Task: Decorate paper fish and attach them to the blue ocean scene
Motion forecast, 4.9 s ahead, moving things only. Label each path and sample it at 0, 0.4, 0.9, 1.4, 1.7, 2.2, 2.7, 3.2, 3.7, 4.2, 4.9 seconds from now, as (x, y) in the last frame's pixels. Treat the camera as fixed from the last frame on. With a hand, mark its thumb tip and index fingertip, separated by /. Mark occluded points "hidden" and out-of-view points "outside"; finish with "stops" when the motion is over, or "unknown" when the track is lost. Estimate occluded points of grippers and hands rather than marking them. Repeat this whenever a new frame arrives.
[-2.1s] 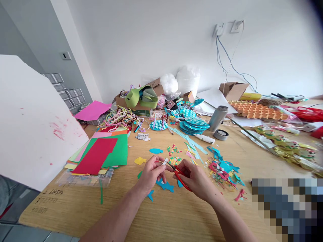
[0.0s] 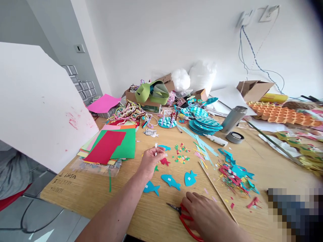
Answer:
white tape roll: (156, 150) (157, 152) (155, 150) (147, 149) (147, 148) (147, 148) (147, 148) (148, 146) (164, 150) (171, 159) (165, 152)
left hand: (166, 155)/(164, 156) (169, 157)/(167, 157) (165, 153)/(165, 153) (155, 149)/(155, 144) (154, 148)/(154, 143) (154, 148)/(154, 144) (154, 149)/(155, 144) (155, 148)/(152, 137) (169, 155)/(162, 139) (176, 162)/(175, 155) (166, 152)/(162, 151)
right hand: (192, 218)/(187, 214) (173, 159)/(173, 163) (168, 155)/(171, 159) (165, 161)/(166, 164) (163, 161)/(166, 165) (163, 160)/(167, 164) (163, 161)/(166, 164) (163, 160)/(170, 160) (175, 152)/(173, 153) (178, 157)/(175, 162) (185, 188)/(189, 191)

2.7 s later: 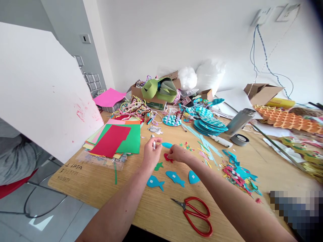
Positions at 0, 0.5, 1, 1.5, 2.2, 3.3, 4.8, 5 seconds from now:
red-handled scissors: (192, 212) (192, 212) (192, 212) (192, 212) (192, 212) (188, 170) (185, 169) (186, 168)
white tape roll: (154, 145) (155, 142) (172, 147) (178, 156) (173, 149) (170, 149) (173, 153) (171, 151)
left hand: (161, 146)/(162, 141) (163, 145)/(159, 133) (177, 153)/(169, 136) (184, 159)/(182, 153) (174, 149)/(169, 148) (172, 146)/(170, 149) (178, 152)/(176, 155) (174, 150)/(171, 148)
right hand: (168, 158)/(171, 161) (168, 156)/(174, 157) (183, 150)/(181, 150) (185, 155)/(182, 159) (192, 185)/(196, 188) (180, 168)/(187, 171) (179, 166)/(186, 174) (183, 164)/(187, 170)

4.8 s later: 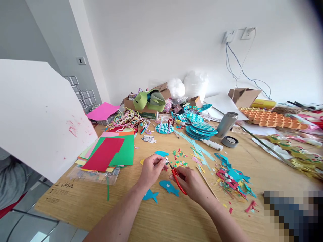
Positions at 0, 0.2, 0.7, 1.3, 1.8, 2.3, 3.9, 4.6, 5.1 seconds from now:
red-handled scissors: (176, 177) (177, 175) (173, 178) (179, 198) (181, 223) (185, 224) stops
white tape roll: (164, 161) (161, 160) (155, 155) (158, 159) (165, 162) (160, 157) hidden (143, 148) (144, 149)
left hand: (167, 159)/(167, 162) (164, 158)/(162, 157) (163, 161)/(155, 145) (161, 159)/(156, 146) (159, 160)/(158, 143) (164, 160)/(155, 142) unknown
right hand: (170, 174)/(178, 182) (174, 171)/(179, 177) (171, 174)/(174, 174) (179, 197)/(182, 197) (185, 225)/(189, 229) (166, 163)/(166, 167) (160, 154)/(161, 153) (160, 156)/(160, 153) unknown

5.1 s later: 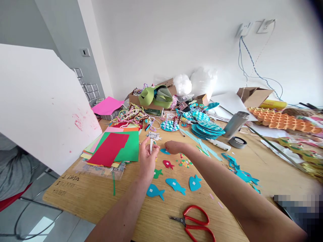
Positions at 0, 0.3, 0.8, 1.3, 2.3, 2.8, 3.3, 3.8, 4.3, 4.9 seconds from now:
red-handled scissors: (192, 222) (192, 222) (192, 222) (192, 222) (192, 222) (189, 222) (200, 207) (190, 174) stops
white tape roll: (151, 146) (152, 146) (153, 146) (154, 146) (168, 151) (165, 152) (168, 154) (171, 159) stops
left hand: (158, 148)/(150, 138) (159, 148)/(151, 138) (160, 149)/(152, 138) (161, 149)/(153, 139) (169, 153)/(167, 145) (168, 152)/(167, 147) (172, 154)/(170, 150) (176, 158)/(175, 155) stops

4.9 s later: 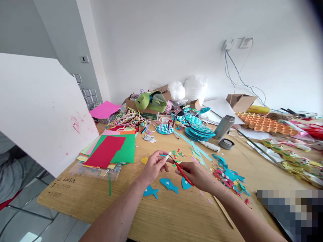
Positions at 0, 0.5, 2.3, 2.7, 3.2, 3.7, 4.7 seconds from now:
red-handled scissors: (181, 171) (181, 170) (181, 211) stops
white tape roll: (165, 159) (165, 159) (160, 154) (161, 155) (152, 151) (131, 142) (134, 141)
left hand: (169, 158)/(169, 155) (168, 159)/(168, 155) (167, 159)/(159, 145) (167, 159)/(159, 145) (155, 147)/(151, 141) (127, 140)/(125, 138) (131, 140)/(128, 138)
right hand: (174, 169)/(180, 177) (176, 169)/(183, 177) (180, 194)/(181, 200) (168, 160)/(170, 164) (165, 155)/(167, 159) (148, 159)/(147, 161) (147, 160)/(148, 161)

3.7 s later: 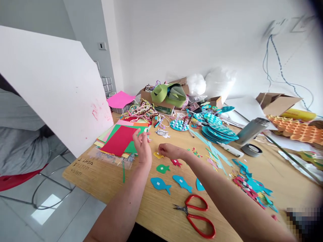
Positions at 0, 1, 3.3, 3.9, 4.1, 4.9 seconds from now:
white tape roll: (146, 134) (149, 134) (162, 137) (179, 138) stops
yellow paper fish: (158, 155) (158, 155) (158, 155) (158, 155) (158, 155) (189, 169)
right hand: (161, 153)/(160, 155) (160, 154)/(161, 156) (162, 141)/(163, 146) (166, 148)/(165, 147) (158, 155)/(160, 152) (186, 166)/(188, 162)

